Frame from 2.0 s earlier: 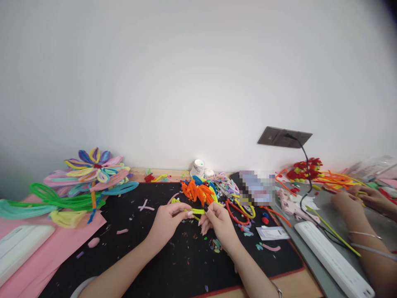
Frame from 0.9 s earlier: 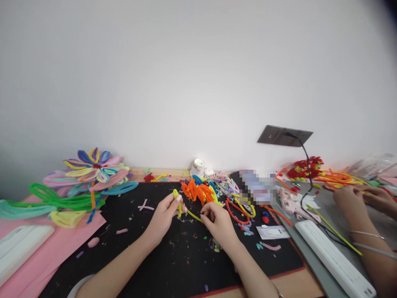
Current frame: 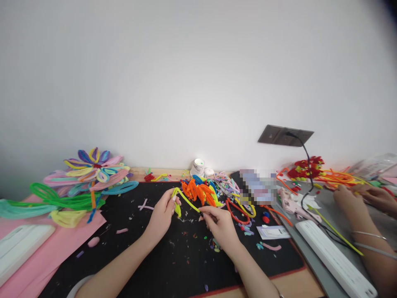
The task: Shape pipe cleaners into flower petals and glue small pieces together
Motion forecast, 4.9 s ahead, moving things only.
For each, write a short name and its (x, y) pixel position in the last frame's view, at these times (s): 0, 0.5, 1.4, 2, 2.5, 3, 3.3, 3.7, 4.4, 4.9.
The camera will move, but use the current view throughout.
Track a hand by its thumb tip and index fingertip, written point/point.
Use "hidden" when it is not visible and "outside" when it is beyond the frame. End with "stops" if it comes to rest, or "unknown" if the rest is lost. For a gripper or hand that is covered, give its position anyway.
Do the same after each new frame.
neon yellow pipe cleaner: (185, 199) (185, 201) (195, 209) (195, 214) (192, 212) (200, 218) (202, 220) (202, 218) (196, 212) (196, 212)
left hand: (179, 195)/(180, 195) (178, 197)/(180, 185) (188, 212)/(198, 204) (190, 214)/(193, 221) (189, 211)/(193, 211) (196, 227)/(192, 238) (199, 229)/(191, 242) (194, 223)/(198, 232) (189, 215)/(198, 208) (191, 213)/(188, 223)
right hand: (203, 213)/(196, 213) (203, 215)/(195, 215) (204, 212)/(198, 212) (201, 214)/(204, 214) (202, 213)/(205, 216) (202, 214)/(207, 212) (202, 215)/(205, 209) (204, 210)/(209, 211) stops

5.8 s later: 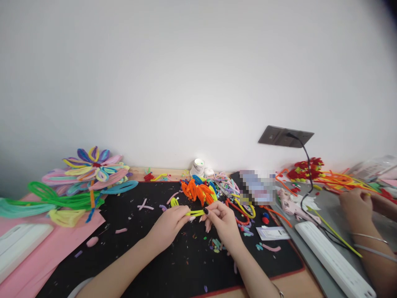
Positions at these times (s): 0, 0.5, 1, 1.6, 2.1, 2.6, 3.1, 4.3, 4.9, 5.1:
neon yellow pipe cleaner: (197, 213) (199, 213) (198, 214) (200, 215) (201, 218) (201, 215) (199, 219) (200, 213) (205, 216) (205, 215)
left hand: (189, 214)/(185, 224) (189, 214)/(188, 226) (190, 219)/(194, 225) (193, 219)/(187, 233) (196, 222)/(193, 236) (197, 216)/(192, 230) (198, 222)/(190, 231) (193, 215)/(186, 226) (195, 216)/(188, 231) (196, 217)/(189, 233)
right hand: (203, 209)/(208, 213) (205, 205)/(211, 214) (205, 206)/(210, 215) (207, 205)/(212, 215) (205, 208)/(211, 216) (208, 206)/(212, 215) (209, 205)/(213, 215) (207, 205)/(212, 214) (199, 218)/(202, 217) (199, 219)/(203, 217)

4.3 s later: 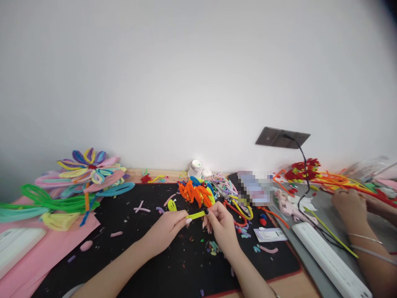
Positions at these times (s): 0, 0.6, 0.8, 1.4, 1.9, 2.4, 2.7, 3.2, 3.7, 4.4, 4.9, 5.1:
neon yellow pipe cleaner: (197, 215) (202, 218) (202, 217) (201, 218) (200, 222) (199, 221) (198, 220) (196, 214) (198, 216) (195, 222) stops
left hand: (190, 217)/(182, 228) (192, 218)/(185, 233) (193, 220)/(186, 236) (193, 219)/(188, 236) (195, 223)/(191, 240) (194, 222)/(190, 239) (195, 219)/(189, 236) (192, 212)/(188, 228) (193, 215)/(184, 228) (193, 226)/(189, 242) (195, 228)/(187, 238) (193, 222)/(192, 232)
right hand: (204, 207)/(209, 216) (196, 220)/(199, 219) (196, 221)/(200, 219) (196, 218)/(203, 219) (199, 213)/(209, 221) (199, 216)/(207, 213) (202, 213)/(208, 209) (201, 213)/(200, 208) (195, 221)/(191, 217) (196, 222)/(199, 229) (198, 220)/(199, 225) (200, 215)/(204, 227)

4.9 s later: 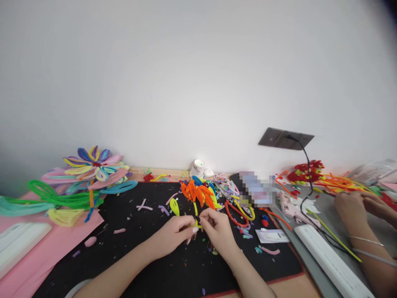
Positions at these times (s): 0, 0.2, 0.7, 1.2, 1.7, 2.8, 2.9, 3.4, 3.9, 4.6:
neon yellow pipe cleaner: (197, 221) (194, 221) (192, 225) (188, 215) (188, 216) (194, 219) (194, 219) (193, 220) (192, 219) (190, 216)
left hand: (197, 227)/(189, 237) (196, 221)/(194, 231) (199, 226)/(188, 233) (196, 212)/(184, 220) (195, 210)/(184, 223) (200, 217)/(188, 227) (200, 217)/(187, 228) (197, 213)/(186, 226) (195, 208)/(184, 225) (195, 208)/(189, 221)
right hand: (200, 219)/(200, 225) (202, 214)/(206, 227) (200, 216)/(207, 225) (194, 219)/(198, 221) (189, 229)/(191, 224) (192, 214)/(192, 219) (192, 214)/(195, 222) (192, 214)/(199, 223) (193, 214)/(200, 222) (190, 224)/(195, 219)

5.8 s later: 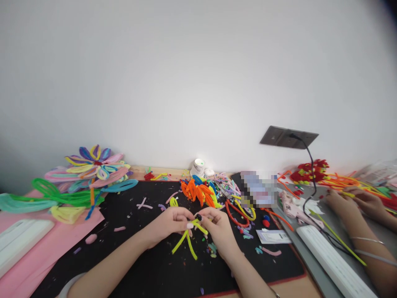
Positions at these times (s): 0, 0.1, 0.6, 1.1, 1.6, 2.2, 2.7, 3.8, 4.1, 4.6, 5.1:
neon yellow pipe cleaner: (189, 231) (189, 232) (190, 225) (191, 227) (189, 222) (188, 212) (194, 214) (190, 212) (193, 214) (194, 213) (192, 209)
left hand: (197, 225)/(194, 224) (198, 228)/(192, 231) (198, 219)/(188, 223) (198, 221)/(189, 225) (197, 214)/(185, 220) (191, 205)/(182, 215) (195, 210)/(188, 219) (192, 207)/(182, 216) (195, 213)/(184, 219) (195, 211)/(187, 216) (192, 207)/(186, 211)
right hand: (195, 215)/(196, 218) (195, 216)/(197, 219) (192, 220)/(194, 218) (193, 221)/(196, 223) (203, 210)/(207, 215) (192, 230)/(190, 219) (198, 215)/(198, 222) (202, 215)/(203, 224) (201, 210)/(202, 207) (201, 209)/(202, 210) (195, 222)/(198, 218)

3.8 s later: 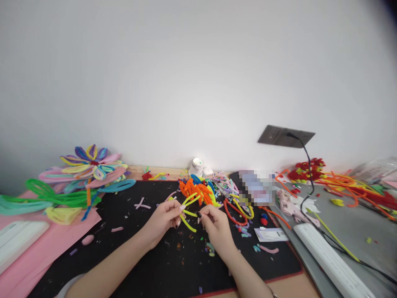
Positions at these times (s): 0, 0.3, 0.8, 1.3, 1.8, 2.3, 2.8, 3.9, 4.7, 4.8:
neon yellow pipe cleaner: (188, 211) (191, 213) (192, 212) (190, 208) (193, 209) (196, 217) (195, 218) (191, 211) stops
left hand: (190, 206)/(180, 215) (193, 212)/(182, 219) (193, 211)/(185, 216) (190, 206)/(185, 210) (195, 213)/(187, 219) (196, 224)/(188, 230) (197, 222)/(188, 227) (188, 215)/(192, 207) (189, 211)/(190, 203) (189, 211)/(190, 204)
right hand: (200, 214)/(201, 223) (199, 209)/(200, 206) (199, 208)/(200, 209) (193, 221)/(196, 217) (196, 214)/(198, 212) (195, 213)/(198, 219) (197, 210)/(200, 213) stops

